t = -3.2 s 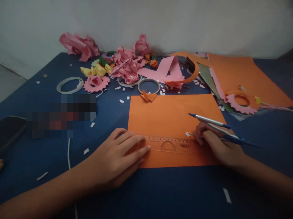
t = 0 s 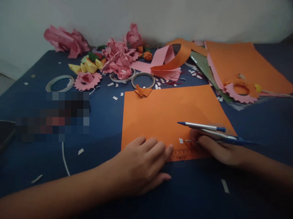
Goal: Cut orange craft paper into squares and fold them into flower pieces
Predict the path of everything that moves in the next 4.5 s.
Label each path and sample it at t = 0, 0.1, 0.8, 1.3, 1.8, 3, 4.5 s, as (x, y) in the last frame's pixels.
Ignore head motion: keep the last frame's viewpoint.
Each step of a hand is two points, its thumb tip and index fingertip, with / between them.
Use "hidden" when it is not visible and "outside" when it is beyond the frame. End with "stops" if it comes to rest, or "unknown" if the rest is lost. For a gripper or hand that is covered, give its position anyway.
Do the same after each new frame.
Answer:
drawing compass with blue and silver pencil: (218, 134) (217, 133) (218, 140) (215, 138) (218, 156) (214, 160) (214, 162)
left hand: (171, 175)/(173, 148) (174, 172)/(178, 143) (172, 166)/(175, 152) (172, 163)/(179, 145) (175, 172)/(179, 157) (170, 171)/(170, 164) (169, 173)/(171, 163)
right hand: (195, 136)/(196, 148) (195, 135)/(193, 146) (194, 140)/(194, 153) (193, 139)/(193, 151) (194, 154)/(197, 168) (187, 153)/(190, 165) (185, 155)/(190, 167)

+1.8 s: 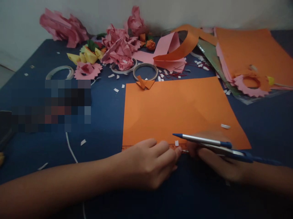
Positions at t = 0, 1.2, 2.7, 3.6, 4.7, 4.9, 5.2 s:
drawing compass with blue and silver pencil: (223, 149) (218, 153) (218, 155) (219, 155) (223, 134) stops
left hand: (176, 164)/(181, 150) (171, 163)/(171, 156) (170, 164)/(172, 156) (170, 164)/(173, 153) stops
right hand: (197, 146)/(199, 160) (190, 146)/(192, 157) (187, 148)/(192, 160) (188, 147)/(194, 160) (198, 134)/(211, 151) unknown

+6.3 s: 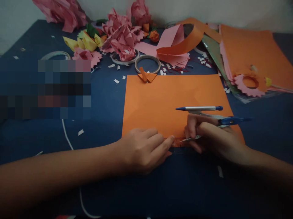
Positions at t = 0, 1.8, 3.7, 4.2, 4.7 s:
clear plastic ruler: (163, 146) (150, 156) (162, 122) stops
drawing compass with blue and silver pencil: (215, 119) (225, 117) (217, 93) stops
left hand: (170, 150)/(173, 139) (105, 171)/(112, 158) (132, 134)/(135, 125) (129, 134)/(134, 123) (132, 132)/(136, 123)
right hand: (193, 129)/(194, 138) (195, 124)/(195, 129) (194, 124)/(188, 111) (194, 125)/(188, 110) (202, 127)/(185, 122)

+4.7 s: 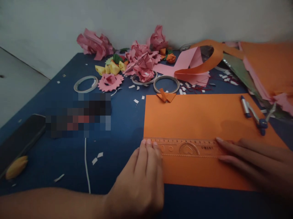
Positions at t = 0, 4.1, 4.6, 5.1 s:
drawing compass with blue and silver pencil: (257, 116) (268, 105) (253, 97) (253, 97)
right hand: (241, 158)/(216, 149) (254, 119)/(256, 108) unknown

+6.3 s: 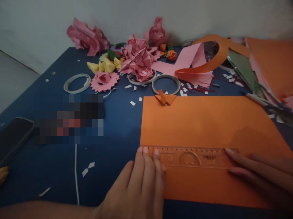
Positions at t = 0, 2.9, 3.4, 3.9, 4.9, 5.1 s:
clear plastic ruler: (190, 158) (190, 158) (189, 157) (188, 164) (197, 167) (195, 167)
orange craft paper sheet: (209, 144) (209, 144) (209, 144) (209, 144) (220, 156) (224, 158)
left hand: (157, 171)/(159, 160) (171, 176)/(165, 158) (168, 177)/(162, 159) (168, 178)/(161, 158) (169, 178)/(159, 158) (158, 173)/(158, 164)

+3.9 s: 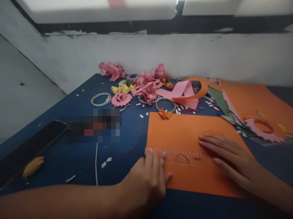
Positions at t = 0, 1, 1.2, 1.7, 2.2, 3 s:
clear plastic ruler: (182, 158) (188, 161) (187, 161) (184, 160) (181, 160) (181, 158)
orange craft paper sheet: (197, 149) (204, 155) (206, 155) stops
left hand: (168, 169)/(163, 155) (169, 171)/(161, 155) (160, 168)/(161, 161) (170, 170)/(161, 160) (171, 170)/(163, 154) (167, 169)/(165, 154)
right hand: (215, 161)/(201, 143) (159, 142)/(157, 141) (166, 145)/(165, 152) (174, 147)/(167, 150) (193, 156)/(186, 154) (223, 168)/(226, 174)

